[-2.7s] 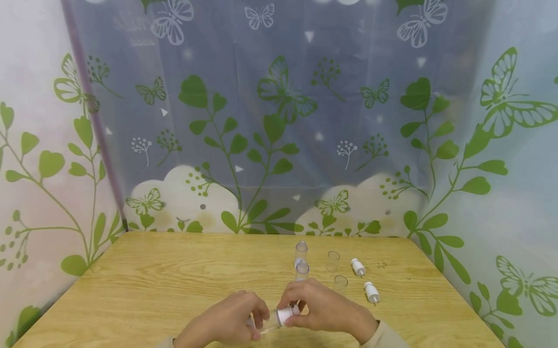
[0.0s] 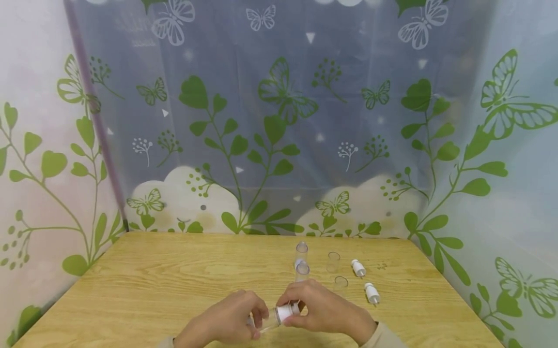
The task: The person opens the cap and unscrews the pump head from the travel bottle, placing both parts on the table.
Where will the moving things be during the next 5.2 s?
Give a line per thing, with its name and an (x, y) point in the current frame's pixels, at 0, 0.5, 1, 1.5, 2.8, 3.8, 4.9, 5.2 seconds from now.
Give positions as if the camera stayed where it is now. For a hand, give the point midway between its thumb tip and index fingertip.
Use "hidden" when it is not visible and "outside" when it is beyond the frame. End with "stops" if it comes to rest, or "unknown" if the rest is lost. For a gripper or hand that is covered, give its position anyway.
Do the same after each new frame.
right hand: (280, 309) (279, 298) (279, 303) (280, 305) (279, 296) (280, 301) stops

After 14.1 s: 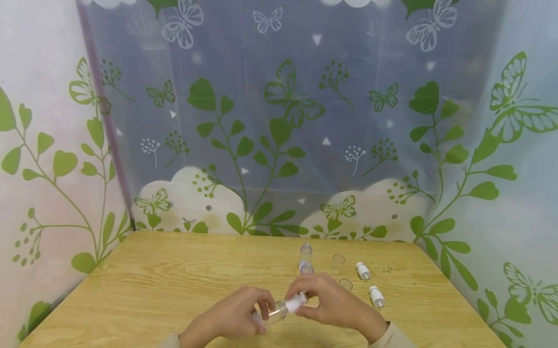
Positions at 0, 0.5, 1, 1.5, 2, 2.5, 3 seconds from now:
white pump head: (296, 302) (306, 300) (323, 288) (343, 292) (370, 294) (385, 305) (394, 320)
right hand: (289, 301) (298, 298) (313, 287) (332, 291) (359, 294) (383, 302) (386, 310)

